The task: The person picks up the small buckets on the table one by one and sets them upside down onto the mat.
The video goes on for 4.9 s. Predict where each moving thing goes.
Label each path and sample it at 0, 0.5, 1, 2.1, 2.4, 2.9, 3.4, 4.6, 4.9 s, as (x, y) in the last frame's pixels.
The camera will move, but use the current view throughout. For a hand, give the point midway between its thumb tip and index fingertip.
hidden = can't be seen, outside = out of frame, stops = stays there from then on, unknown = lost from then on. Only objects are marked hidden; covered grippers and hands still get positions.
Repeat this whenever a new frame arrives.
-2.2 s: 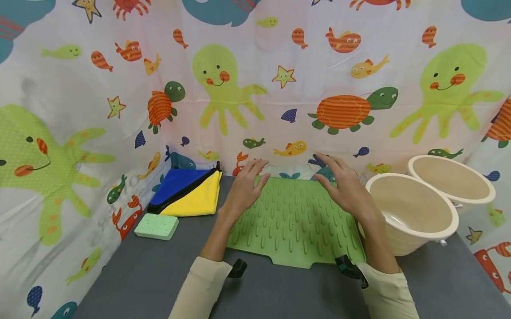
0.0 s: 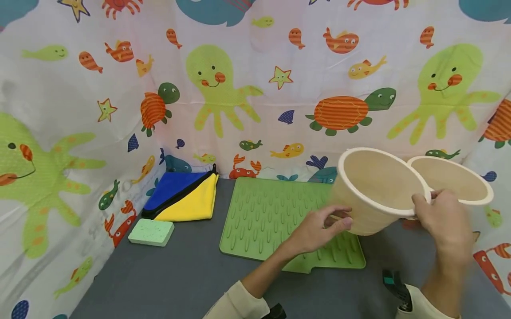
small cream plastic bucket: (377, 191) (325, 170) (306, 172) (266, 149) (260, 167) (262, 181) (259, 191) (258, 197) (259, 198)
left hand: (350, 214) (303, 182) (280, 172) (249, 172) (246, 196) (245, 190) (244, 173) (247, 177) (251, 178)
right hand: (414, 202) (361, 179) (343, 165) (292, 182) (285, 195) (286, 214) (281, 186) (274, 188) (274, 188)

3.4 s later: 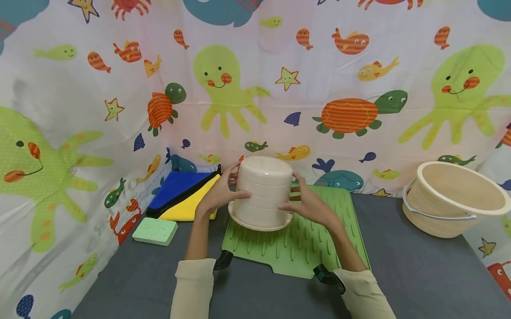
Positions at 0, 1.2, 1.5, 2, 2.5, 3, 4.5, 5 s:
left hand: (248, 175) (251, 179) (256, 180) stops
right hand: (286, 189) (278, 190) (278, 190) (278, 192) (281, 191) (308, 180) unknown

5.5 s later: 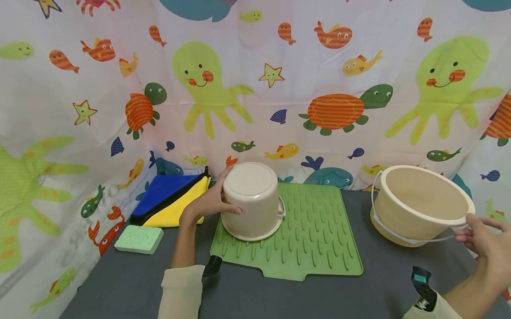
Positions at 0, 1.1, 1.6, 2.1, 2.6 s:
small cream plastic bucket: (420, 206) (374, 187) (334, 185) (332, 180) (330, 171)
left hand: (239, 183) (297, 176) (293, 171) (302, 176) (305, 177)
right hand: (470, 207) (416, 186) (370, 177) (373, 168) (359, 171)

